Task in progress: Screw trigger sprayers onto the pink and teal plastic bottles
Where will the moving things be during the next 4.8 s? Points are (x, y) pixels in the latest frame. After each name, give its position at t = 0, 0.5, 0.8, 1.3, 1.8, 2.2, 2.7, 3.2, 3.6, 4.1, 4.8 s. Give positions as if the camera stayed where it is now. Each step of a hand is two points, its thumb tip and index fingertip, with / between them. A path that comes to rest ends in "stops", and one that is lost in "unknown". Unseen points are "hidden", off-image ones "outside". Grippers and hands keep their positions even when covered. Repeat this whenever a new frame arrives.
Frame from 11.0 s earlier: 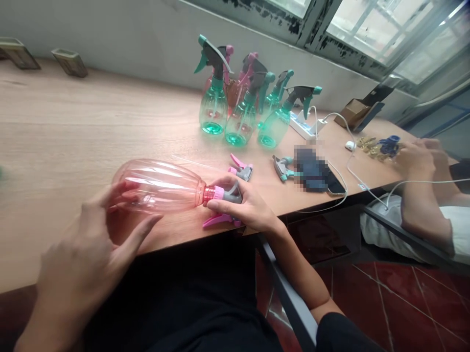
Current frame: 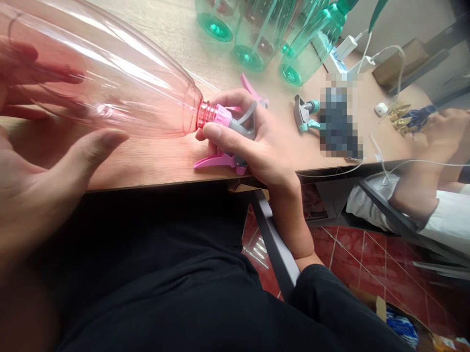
translucent pink plastic bottle: hidden hidden hidden (111, 93) (105, 90) (109, 94) (117, 101) (115, 95) (109, 92) (118, 94) (113, 94)
pink and grey trigger sprayer: (235, 132) (237, 126) (231, 126) (225, 131) (222, 135) (223, 134) (226, 135) (225, 132) (226, 132) (232, 135) (226, 131)
right hand: (205, 121)/(214, 110) (201, 137)/(209, 107) (193, 134)/(200, 111) (183, 127)/(192, 120) (181, 127)/(192, 126) (179, 127)/(193, 129) (184, 123)/(202, 131) (181, 126)/(198, 128) (182, 127)/(199, 125) (186, 133)/(202, 129) (177, 127)/(197, 129)

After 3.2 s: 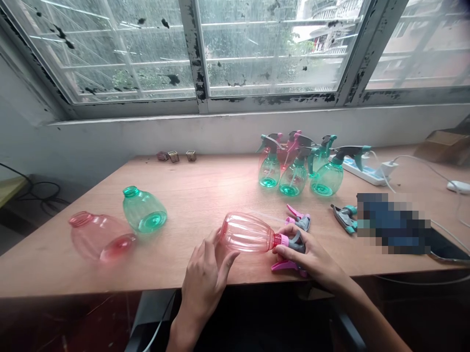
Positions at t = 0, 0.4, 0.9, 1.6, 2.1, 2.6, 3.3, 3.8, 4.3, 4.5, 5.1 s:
left hand: (234, 253)/(221, 229) (233, 250)/(225, 230) (232, 255)/(223, 233) (239, 255)/(229, 228) (236, 255)/(228, 240) (236, 254)/(227, 238) (235, 253)/(227, 229) stops

